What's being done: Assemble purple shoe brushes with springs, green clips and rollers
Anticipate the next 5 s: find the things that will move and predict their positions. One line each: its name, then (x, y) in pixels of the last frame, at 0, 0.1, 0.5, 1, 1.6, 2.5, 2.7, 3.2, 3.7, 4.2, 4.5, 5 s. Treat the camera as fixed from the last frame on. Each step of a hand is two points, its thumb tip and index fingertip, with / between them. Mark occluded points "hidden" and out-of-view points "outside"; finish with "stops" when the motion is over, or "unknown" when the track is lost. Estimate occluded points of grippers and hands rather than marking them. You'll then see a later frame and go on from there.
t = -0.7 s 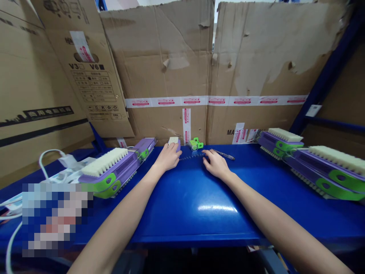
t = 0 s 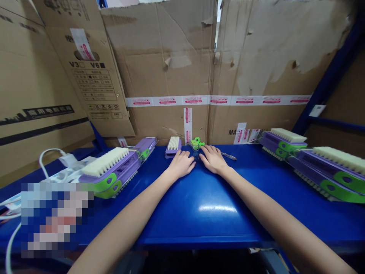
green brush end cap: (198, 143) (198, 143) (196, 142) (202, 143) (198, 143) (206, 147) (206, 144) (206, 147) (207, 147) (208, 147) stops
small flat green clip: (194, 142) (194, 142) (194, 142) (194, 142) (194, 142) (194, 142) (194, 142) (194, 142) (196, 144) (197, 144) (197, 144) (199, 147)
metal coil spring: (196, 155) (196, 155) (196, 155) (196, 155) (196, 155) (196, 155) (196, 155) (196, 155) (196, 155) (201, 147) (204, 142) (209, 133)
left hand: (195, 162)/(191, 161) (194, 161)/(191, 161) (192, 161)/(191, 158) (193, 161)/(190, 159) (193, 161)/(190, 158) (191, 156)/(190, 153) (191, 155)/(190, 152) (192, 148)/(191, 146) (198, 144)/(193, 144) (197, 142)/(193, 143) (194, 142)/(193, 143) (191, 145)/(193, 148)
right hand: (200, 155)/(200, 147) (199, 155)/(198, 147) (201, 152)/(198, 144) (203, 151)/(201, 145) (201, 153)/(200, 143) (207, 148)/(205, 142) (202, 150)/(200, 143) (208, 149)/(206, 145) (210, 146)/(209, 143) (209, 147)/(208, 144) (209, 147)/(208, 144) (207, 144)/(209, 143)

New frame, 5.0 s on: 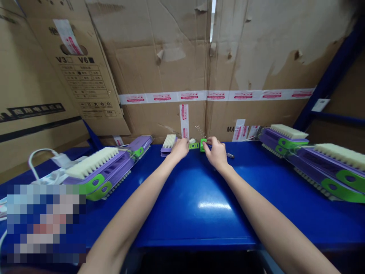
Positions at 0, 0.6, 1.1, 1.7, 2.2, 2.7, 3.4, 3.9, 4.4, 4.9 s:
small flat green clip: (194, 146) (191, 164) (191, 164) (191, 164) (191, 164) (191, 164) (191, 164) (191, 164) (188, 155) (188, 155)
metal coil spring: (200, 132) (200, 136) (204, 136) (212, 141) (214, 142) (212, 141) (203, 154) (217, 145) (209, 149) (209, 149)
left hand: (188, 143)/(189, 146) (197, 158)/(192, 150) (188, 151)/(190, 154) (195, 152)/(194, 154) (195, 151)/(193, 152) (192, 150)/(191, 152) (192, 156)/(190, 156) (194, 165)/(192, 161) (191, 159)/(190, 156) (196, 165)/(194, 146)
right hand: (204, 143)/(206, 140) (195, 144)/(192, 146) (191, 148)/(196, 144) (191, 149)/(195, 148) (194, 148)/(194, 147) (192, 151)/(192, 149) (188, 160)/(191, 157) (194, 152)/(200, 153) (188, 161)/(193, 157) (188, 159)/(191, 155)

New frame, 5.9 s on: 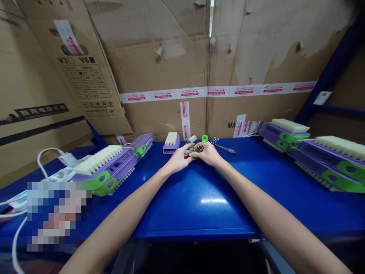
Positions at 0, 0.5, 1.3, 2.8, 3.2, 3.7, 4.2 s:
small flat green clip: (192, 150) (196, 154) (190, 153) (189, 158) stops
metal coil spring: (208, 143) (210, 139) (202, 144) (201, 149) (197, 153) (193, 155) (196, 162)
left hand: (195, 158)/(196, 144) (193, 148)/(195, 144) (192, 153)/(192, 144) (192, 155)/(194, 147) (196, 159)/(197, 150) (195, 159)/(197, 151) (190, 162)/(196, 152)

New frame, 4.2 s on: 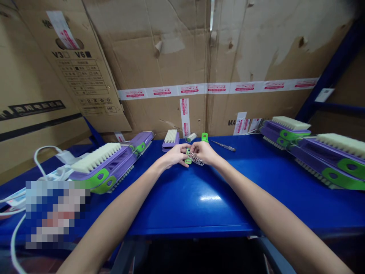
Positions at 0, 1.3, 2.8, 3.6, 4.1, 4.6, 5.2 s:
small flat green clip: (188, 158) (187, 155) (187, 152) (189, 148) (196, 142) (200, 140) (202, 137)
metal coil spring: (196, 159) (195, 163) (202, 137) (204, 134) (189, 138) (191, 130) (189, 136)
left hand: (190, 160)/(196, 149) (187, 158)/(193, 146) (194, 159)/(196, 144) (198, 156)/(193, 144) (189, 148)/(191, 148) (183, 145)/(181, 143) (166, 146)/(164, 148)
right hand: (190, 157)/(191, 154) (191, 153)/(191, 151) (189, 147)/(190, 146) (195, 138)/(198, 137) (188, 145)/(189, 140) (195, 142)/(196, 136) (197, 138)/(198, 127)

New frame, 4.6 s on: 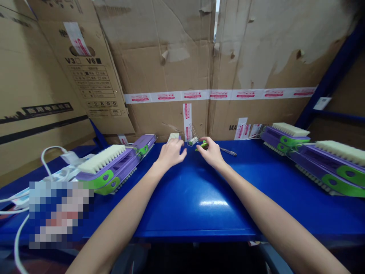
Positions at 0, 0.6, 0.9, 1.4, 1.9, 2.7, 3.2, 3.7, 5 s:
purple brush body with white bristles: (174, 139) (176, 143) (177, 142) (177, 141) (175, 144) (175, 142) (175, 144) (175, 145) (190, 148)
green brush end cap: (207, 140) (207, 140) (207, 140) (207, 140) (207, 140) (209, 139) (217, 144) hidden (205, 143)
small flat green clip: (202, 145) (205, 141) (200, 143) (194, 143) (205, 148) (209, 157) (209, 157) (209, 157) hidden
metal coil spring: (194, 134) (192, 140) (190, 142) (184, 144) (194, 155) (194, 160) (194, 160) (194, 160) hidden
left hand: (185, 149)/(184, 146) (168, 149)/(166, 151) (170, 146)/(168, 148) (170, 144)/(169, 147) (166, 153)/(165, 152) (183, 146)/(178, 140) (178, 146)/(167, 141) (178, 153)/(167, 143) (194, 156)/(192, 138)
right hand: (197, 146)/(199, 140) (200, 143)/(200, 131) (198, 145)/(196, 130) (195, 149)/(191, 135) (207, 142)/(205, 143) (209, 143)/(209, 144) (224, 136)/(221, 136) unknown

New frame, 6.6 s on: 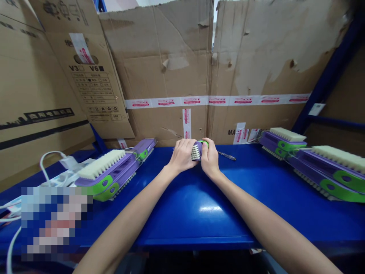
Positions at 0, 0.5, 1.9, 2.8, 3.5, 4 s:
purple brush body with white bristles: (193, 151) (192, 152) (177, 147) (178, 156) (180, 156) (185, 153)
green brush end cap: (204, 144) hidden (167, 136) (170, 145) (168, 145) hidden
small flat green clip: hidden hidden hidden (210, 168) (195, 167) (200, 164)
metal coil spring: hidden hidden (190, 167) (195, 158) (192, 155) (196, 151)
left hand: (197, 157)/(197, 143) (199, 159)/(201, 141) (174, 137)/(162, 135) (172, 141)/(169, 147) (174, 142)/(170, 145) (190, 155)/(183, 138)
right hand: (206, 143)/(202, 139) (203, 141)/(199, 140) (201, 167)/(194, 164) (202, 157)/(199, 157) (194, 161)/(192, 155) (198, 156)/(198, 150)

